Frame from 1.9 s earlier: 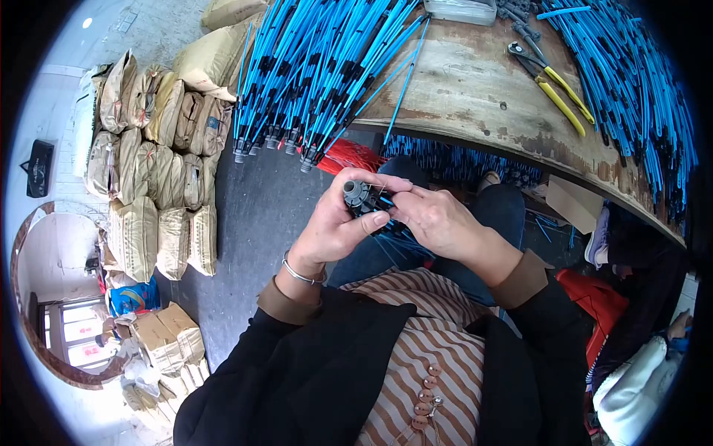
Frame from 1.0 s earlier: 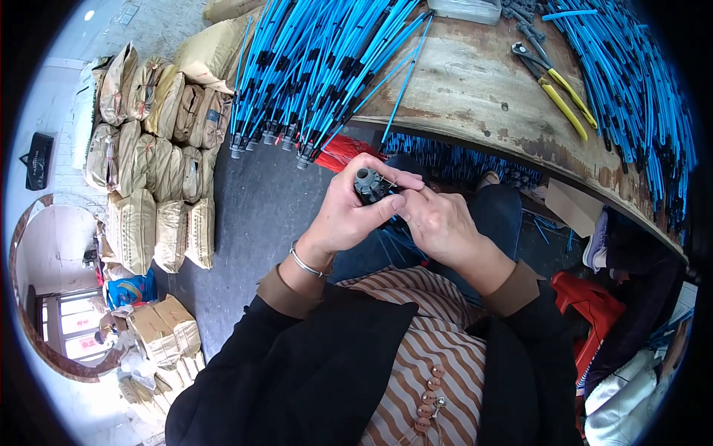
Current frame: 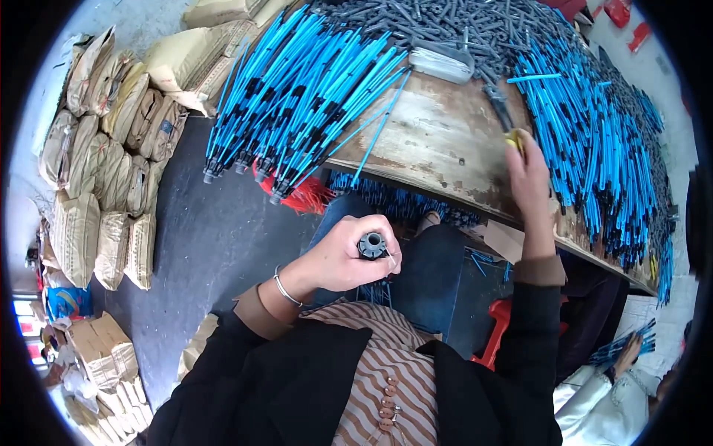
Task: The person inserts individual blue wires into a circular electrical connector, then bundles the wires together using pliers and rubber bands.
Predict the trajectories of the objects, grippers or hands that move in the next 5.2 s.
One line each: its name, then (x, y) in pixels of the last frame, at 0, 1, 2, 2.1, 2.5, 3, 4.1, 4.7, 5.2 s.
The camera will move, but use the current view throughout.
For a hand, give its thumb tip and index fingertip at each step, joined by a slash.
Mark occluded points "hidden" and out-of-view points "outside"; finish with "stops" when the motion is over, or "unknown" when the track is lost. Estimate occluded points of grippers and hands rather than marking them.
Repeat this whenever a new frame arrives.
blue rib bundle with gray hub: (373, 252) (389, 257) (392, 247) (396, 247) (393, 246) (402, 247) (405, 242) (406, 257) (407, 261)
yellow-handled pliers: (507, 125) (452, 249) (464, 235) (467, 237) (450, 245) (466, 240) (459, 248) (447, 299) (445, 309)
left hand: (392, 261)/(386, 252) (404, 271)/(428, 228) (411, 259)/(424, 237) (412, 260)/(426, 239) (412, 259)/(424, 239) (417, 260)/(429, 241) (419, 260)/(429, 237) (423, 296)/(438, 261) (420, 289)/(431, 261)
right hand: (506, 145)/(519, 126) (506, 256)/(462, 224) (477, 240)/(463, 235) (477, 241)/(463, 236) (459, 249)/(450, 240) (495, 245)/(476, 238) (476, 258)/(468, 242) (465, 345)/(429, 324) (464, 353)/(431, 332)

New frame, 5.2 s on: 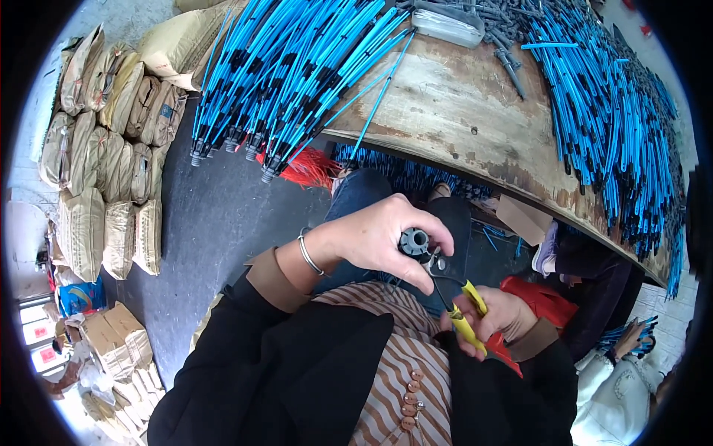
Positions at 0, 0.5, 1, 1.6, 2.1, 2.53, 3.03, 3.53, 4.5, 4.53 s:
blue rib bundle with gray hub: (413, 244) (411, 240) (413, 240) (415, 238) (419, 239) (407, 234) (415, 237) (414, 233) (380, 223) (380, 223)
yellow-handled pliers: (455, 298) (453, 293) (459, 289) (470, 287) (471, 262) (455, 259) (465, 271) (476, 261) (453, 199) (449, 196)
left hand: (428, 276)/(441, 245) (424, 281)/(444, 249) (426, 284)/(445, 248) (431, 284)/(442, 247) (444, 273)/(443, 243) (433, 265)/(431, 241) (441, 269)/(442, 238) (437, 263)/(434, 239) (400, 238)/(401, 198) (398, 239)/(399, 202)
right hand: (474, 345)/(440, 319) (478, 331)/(445, 301) (484, 333)/(445, 305) (494, 333)/(458, 286) (490, 291)/(477, 244) (462, 281)/(459, 255) (473, 305)/(475, 284) (485, 291)/(487, 289) (429, 222)/(440, 206) (425, 221)/(436, 205)

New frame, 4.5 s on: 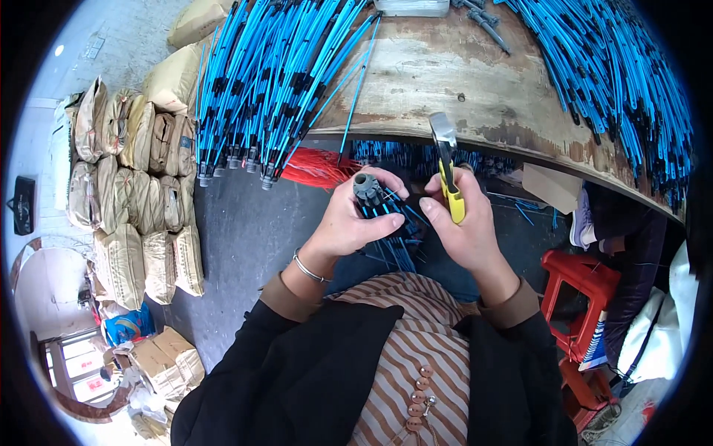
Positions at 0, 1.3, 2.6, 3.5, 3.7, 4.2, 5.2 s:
blue rib bundle with gray hub: (381, 210) (373, 198) (396, 223) (397, 222) (410, 237) (411, 223) (385, 221)
yellow-handled pliers: (449, 169) (448, 196) (457, 274) (464, 248) (466, 289) (480, 247) (450, 249)
left hand: (402, 223)/(397, 185) (404, 221)/(395, 184) (417, 263)/(426, 227) (423, 259)/(429, 218) (421, 278)/(436, 239) (434, 263)/(434, 226) (404, 251)/(406, 213)
right hand: (427, 201)/(437, 182) (483, 195)/(462, 187) (488, 318)/(448, 283) (496, 280)/(477, 232) (494, 329)/(453, 288) (515, 275)/(487, 216) (464, 284)/(455, 265)

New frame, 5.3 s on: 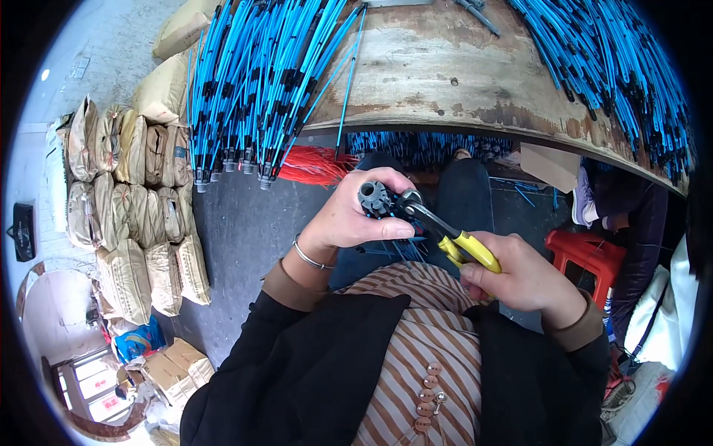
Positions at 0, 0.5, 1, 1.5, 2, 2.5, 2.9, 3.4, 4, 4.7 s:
blue rib bundle with gray hub: (384, 207) (388, 197) (390, 197) (400, 195) (405, 200) (460, 182) (473, 201) (468, 217) (418, 203) (332, 275)
yellow-handled pliers: (450, 233) (442, 230) (463, 229) (467, 230) (504, 66) (503, 73) stops
left hand: (409, 236)/(405, 198) (416, 216)/(410, 183) (415, 211)/(419, 185) (420, 210)/(429, 190) (408, 209)/(395, 112) (471, 217)/(442, 147) (473, 233)/(436, 168) (472, 244)/(435, 182) (442, 234)/(406, 168) (221, 266)/(236, 203)
right hand: (465, 271)/(459, 259) (458, 266)/(454, 239) (483, 272)/(479, 252) (486, 272)/(490, 255) (518, 100)/(529, 77) (437, 185)/(457, 147) (454, 190)/(475, 169) (451, 211)/(469, 184) (402, 222)/(413, 171) (468, 243)/(497, 200)

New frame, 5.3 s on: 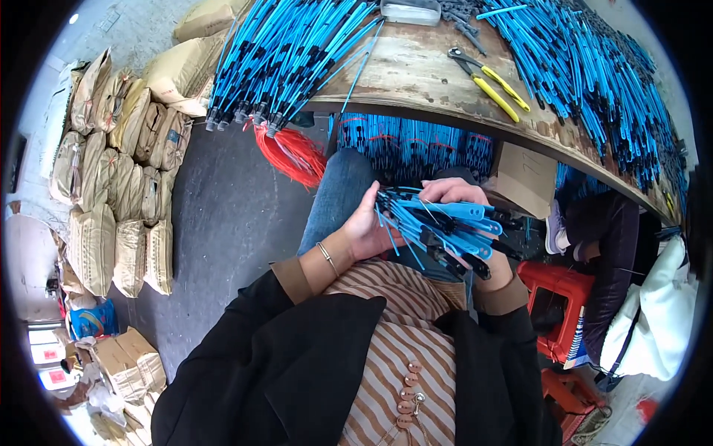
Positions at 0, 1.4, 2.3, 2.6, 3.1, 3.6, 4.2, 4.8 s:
blue rib bundle with gray hub: (440, 226) (423, 212) (409, 207) (403, 194) (438, 198) (435, 203) (440, 198) (412, 183)
left hand: (381, 186)/(408, 202) (392, 171)/(393, 197) (339, 156)/(374, 176) (300, 134)/(341, 150) (398, 181)/(417, 185) (411, 181)/(408, 180) (419, 181)/(410, 189) (405, 180)/(406, 175)
right hand: (431, 239)/(439, 199) (424, 218)/(421, 197) (469, 220)/(464, 198) (542, 212)/(534, 192) (449, 192)/(456, 175) (431, 195)/(443, 178) (429, 186)/(446, 175) (416, 174)/(431, 162)

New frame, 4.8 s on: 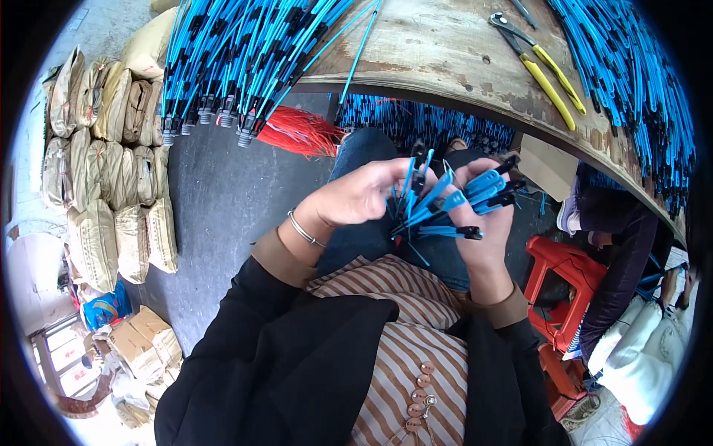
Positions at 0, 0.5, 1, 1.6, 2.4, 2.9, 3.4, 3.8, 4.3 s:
blue rib bundle with gray hub: (440, 201) (388, 213) (400, 240) (407, 228) (466, 233) (457, 207) (414, 212) (386, 225) (394, 227)
gray plastic notched tube: (524, 13) (524, 13) (524, 13) (524, 13) (524, 13) (508, 7) (396, 129) (388, 197) (396, 213)
left hand: (433, 206)/(433, 189) (387, 227)/(394, 200) (398, 257)/(411, 233) (405, 229)/(408, 207) (446, 242)/(475, 177) outside (395, 148)/(414, 110) (376, 211)/(405, 164) (382, 217)/(407, 203)
right hand: (445, 186)/(465, 168) (464, 244)/(490, 150) (408, 252)/(408, 229) (402, 236)/(410, 225) (443, 226)/(458, 218) (444, 222)/(456, 212) (411, 226)/(406, 197) (386, 241)/(386, 212) (388, 237)/(400, 212)

